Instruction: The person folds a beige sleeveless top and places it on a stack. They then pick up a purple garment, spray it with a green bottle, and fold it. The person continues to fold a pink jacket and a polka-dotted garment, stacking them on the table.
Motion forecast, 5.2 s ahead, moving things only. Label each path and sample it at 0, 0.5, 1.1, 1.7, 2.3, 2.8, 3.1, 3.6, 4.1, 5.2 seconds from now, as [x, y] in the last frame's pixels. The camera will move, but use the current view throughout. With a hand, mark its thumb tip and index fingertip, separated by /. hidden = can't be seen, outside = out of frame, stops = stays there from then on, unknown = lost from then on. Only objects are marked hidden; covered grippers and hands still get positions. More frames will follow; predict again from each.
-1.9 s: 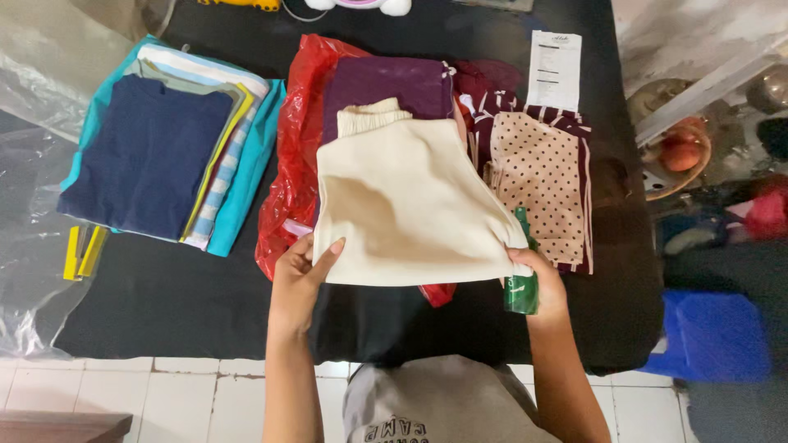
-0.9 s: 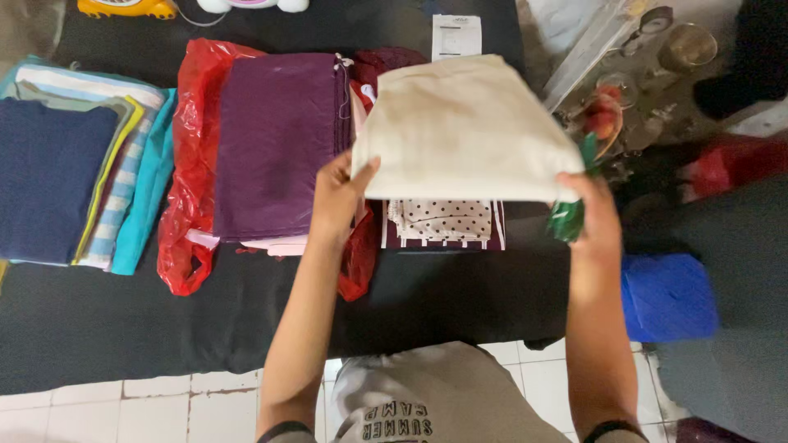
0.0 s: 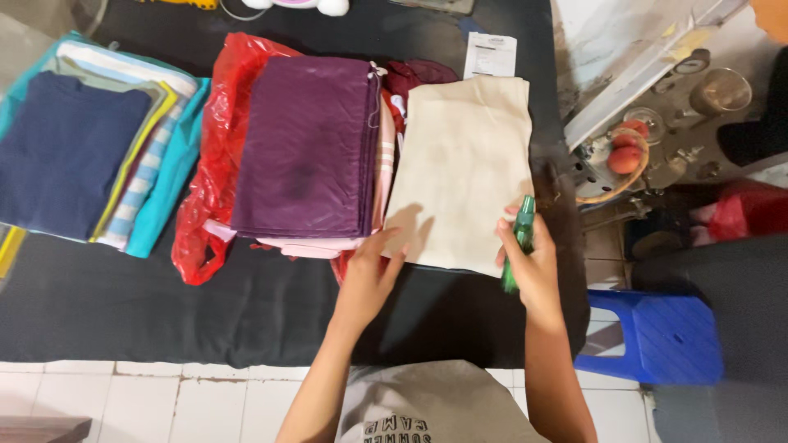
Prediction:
cream folded trousers: [463, 172] [456, 175] [448, 180] [446, 163] [455, 185] [447, 191] [445, 191] [457, 188] [471, 167] [447, 180]
green spray bottle: [520, 244] [516, 160] [522, 131] [538, 153] [544, 265] [591, 275] [572, 261] [576, 242] [634, 210] [535, 128]
left hand: [403, 250]/[396, 229] [406, 151]/[394, 124] [402, 103]/[394, 105] [389, 102]/[391, 97] [384, 234]/[383, 227] [377, 251]/[375, 239] [367, 237]/[350, 224] [381, 201]/[385, 172] [383, 180]/[392, 165] [403, 120]/[398, 90]
right hand: [498, 224]/[505, 211] [496, 142]/[504, 140] [504, 115]/[511, 117] [526, 139]/[536, 131] [521, 260]/[526, 253] [561, 263]/[581, 242] [547, 246]/[563, 234] [538, 241]/[552, 220] [595, 201]/[614, 177] [518, 120]/[535, 112]

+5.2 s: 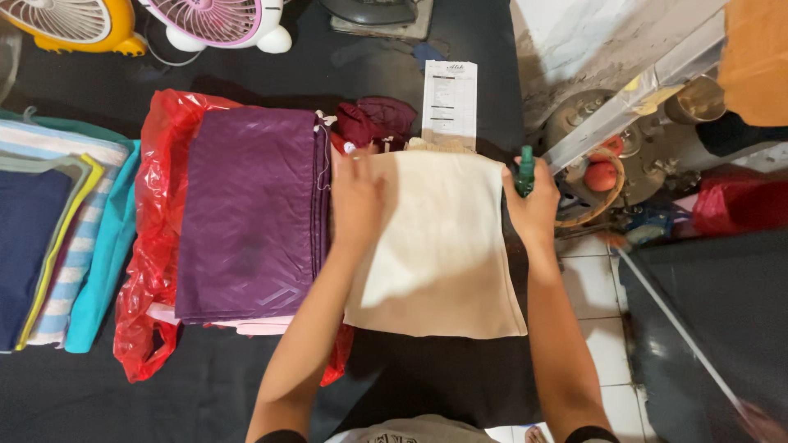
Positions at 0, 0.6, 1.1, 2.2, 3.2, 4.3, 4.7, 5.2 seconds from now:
cream folded trousers: [436, 244] [456, 262] stops
green spray bottle: [524, 175] [493, 278] [430, 310] [308, 280] [285, 165] [363, 306] [309, 326] [395, 335]
left hand: [385, 175]/[375, 148] [436, 232]/[426, 195] [346, 307]/[334, 276] [227, 290]/[233, 267] [238, 290]/[229, 265] [247, 316]/[241, 294] [223, 323]/[222, 301] [314, 340]/[308, 307]
right hand: [506, 167]/[522, 158] [511, 238]/[472, 228] [412, 295]/[427, 243] [303, 283]/[288, 257] [282, 173]/[278, 146] [352, 307]/[352, 282] [306, 330]/[302, 304] [372, 332]/[392, 298]

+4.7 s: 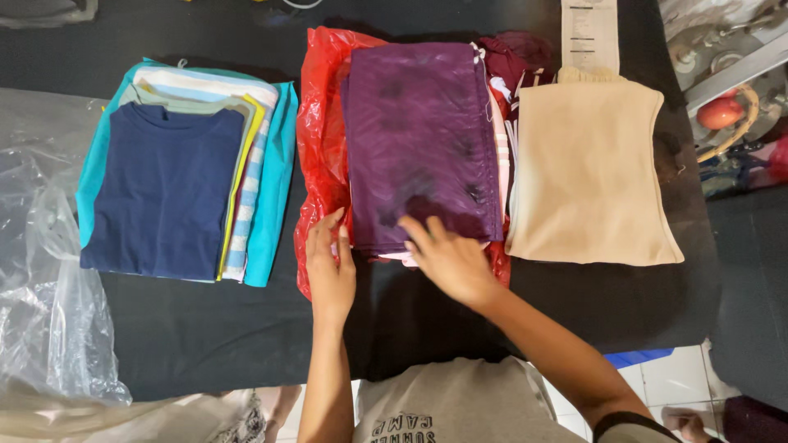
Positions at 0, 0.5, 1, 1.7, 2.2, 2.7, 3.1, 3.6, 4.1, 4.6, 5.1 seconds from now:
green spray bottle: [412, 242] [506, 249] [506, 249] [528, 245] [475, 161] [430, 184] [466, 139] [446, 193] [497, 227] [514, 247] [413, 225]
purple drawstring trousers: [422, 148] [422, 148] [422, 154] [414, 143] [394, 136] [377, 136] [377, 139] [377, 132] [396, 133] [420, 148] [414, 148]
left hand: [342, 228]/[340, 210] [428, 249]/[422, 217] [476, 256]/[470, 202] [383, 185]/[406, 177] [338, 177]/[349, 156] [314, 176]/[330, 156] [314, 177]/[329, 160] [318, 176]/[337, 157] [369, 182]/[385, 161] [431, 238]/[429, 213] [366, 206]/[370, 207]
right hand: [410, 246]/[406, 222] [481, 246]/[503, 214] [481, 238]/[494, 228] [508, 235]/[544, 195] [460, 162]/[479, 128] [419, 186]/[424, 158] [450, 141]/[472, 102] [432, 195]/[443, 164] [483, 226]/[495, 199] [492, 243]/[504, 221] [399, 237]/[412, 199]

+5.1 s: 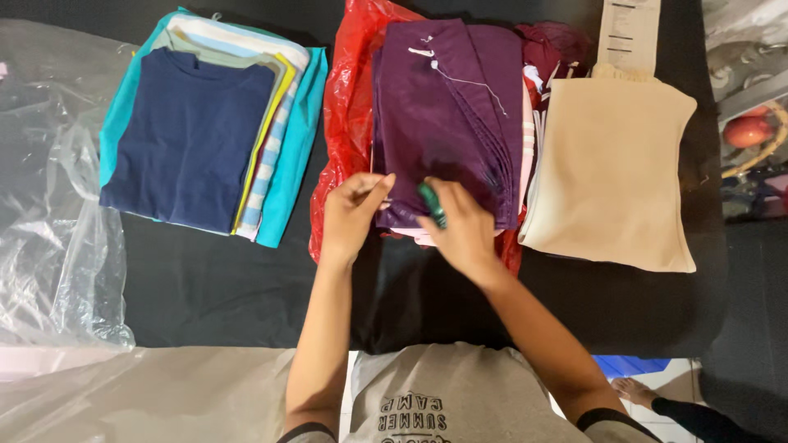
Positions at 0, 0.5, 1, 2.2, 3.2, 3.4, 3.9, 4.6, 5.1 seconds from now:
green spray bottle: [432, 206] [503, 189] [467, 201] [537, 194] outside [766, 234] [625, 291] [594, 238] [596, 167]
purple drawstring trousers: [446, 126] [446, 125] [449, 123] [507, 120] [747, 169] [746, 167] [579, 169] [568, 146] [568, 146]
left hand: [388, 182]/[391, 183] [368, 190]/[381, 187] [397, 189]/[418, 176] [513, 233]/[454, 162] [572, 123]/[608, 60] [533, 187]/[561, 153] [481, 249]/[498, 234] [545, 227]/[545, 180] [496, 210]/[486, 165]
right hand: [416, 216]/[434, 179] [471, 156]/[477, 154] [434, 205]/[438, 173] [543, 154]/[544, 147] outside outside [621, 267]/[622, 267] [576, 225]/[623, 190] [584, 161]/[606, 129]

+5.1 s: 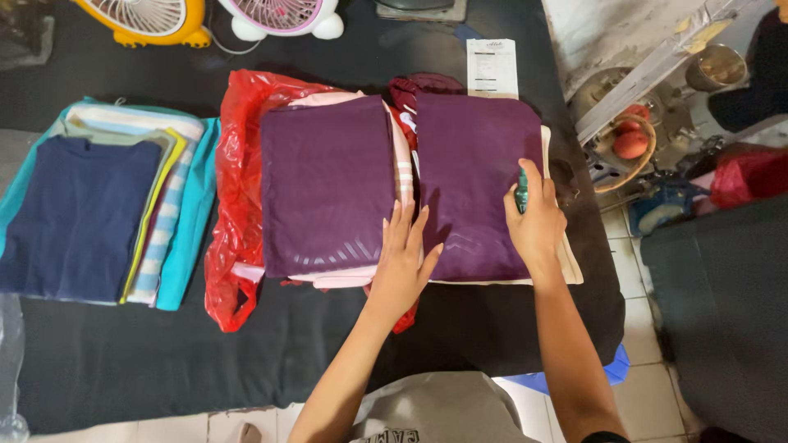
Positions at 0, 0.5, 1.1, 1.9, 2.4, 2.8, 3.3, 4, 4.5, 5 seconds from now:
green spray bottle: [522, 193] [553, 255] [387, 164] [451, 209] [409, 182] [389, 222] [420, 232] [422, 239] [436, 236] [609, 142]
purple patterned folded top: [327, 187] [327, 187] [327, 187] [338, 183] [269, 166] [268, 166] [282, 162] [332, 187] [344, 207] [468, 158]
left hand: [440, 246]/[424, 206] [418, 244]/[405, 208] [324, 265]/[300, 233] [318, 219]/[333, 229] [228, 222]/[253, 197] [225, 223]/[250, 195] [247, 223]/[273, 198] [389, 268]/[385, 249] [301, 275]/[304, 263] [362, 117]/[368, 108]
right hand: [512, 189]/[523, 160] [539, 248]/[561, 219] [382, 168]/[375, 134] [429, 209]/[447, 173] [390, 181]/[409, 149] [373, 221]/[383, 189] [408, 232]/[419, 203] [398, 233]/[407, 217] [411, 234]/[413, 216] [593, 123]/[596, 117]

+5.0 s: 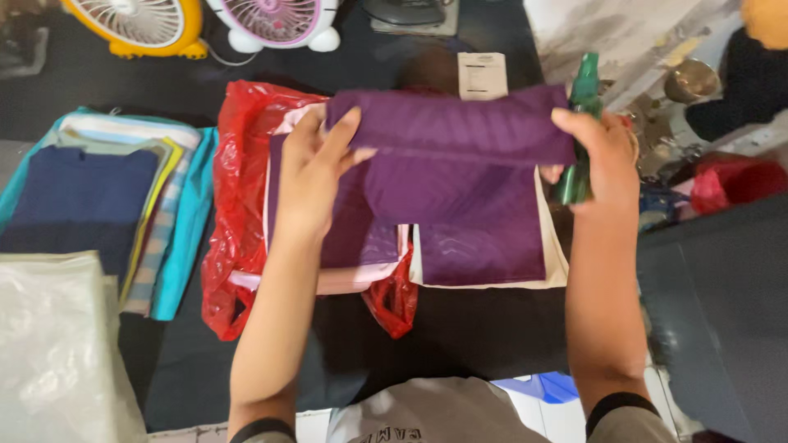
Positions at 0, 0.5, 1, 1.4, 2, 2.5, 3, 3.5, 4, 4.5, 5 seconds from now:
green spray bottle: [579, 129] [553, 221] [548, 220] [416, 230] [352, 177] [345, 225] [392, 152] [344, 138] [392, 243] [382, 250] [403, 224]
purple patterned folded top: [449, 148] [460, 152] [470, 177] [480, 189] stops
small purple chevron garment: [345, 228] [345, 228] [345, 228] [345, 228] [345, 228] [345, 228] [345, 228] [345, 228] [345, 228] [345, 228] [309, 190]
left hand: [350, 109]/[355, 103] [411, 229]/[398, 220] [427, 246]/[405, 237] [385, 247]/[365, 218] [296, 243]/[270, 216] [288, 243]/[261, 214] [289, 241]/[265, 214] [297, 245]/[273, 215] [344, 268]/[328, 230] [337, 265]/[328, 232] [306, 241]/[309, 210]
right hand: [563, 112]/[566, 107] [532, 210]/[539, 196] [524, 221]/[555, 199] [401, 228]/[408, 192] [349, 182]/[337, 155] [341, 228]/[321, 202] [386, 162]/[379, 132] [333, 146]/[334, 105] [374, 256]/[388, 228] [380, 258]/[378, 230] [377, 221]/[381, 199]

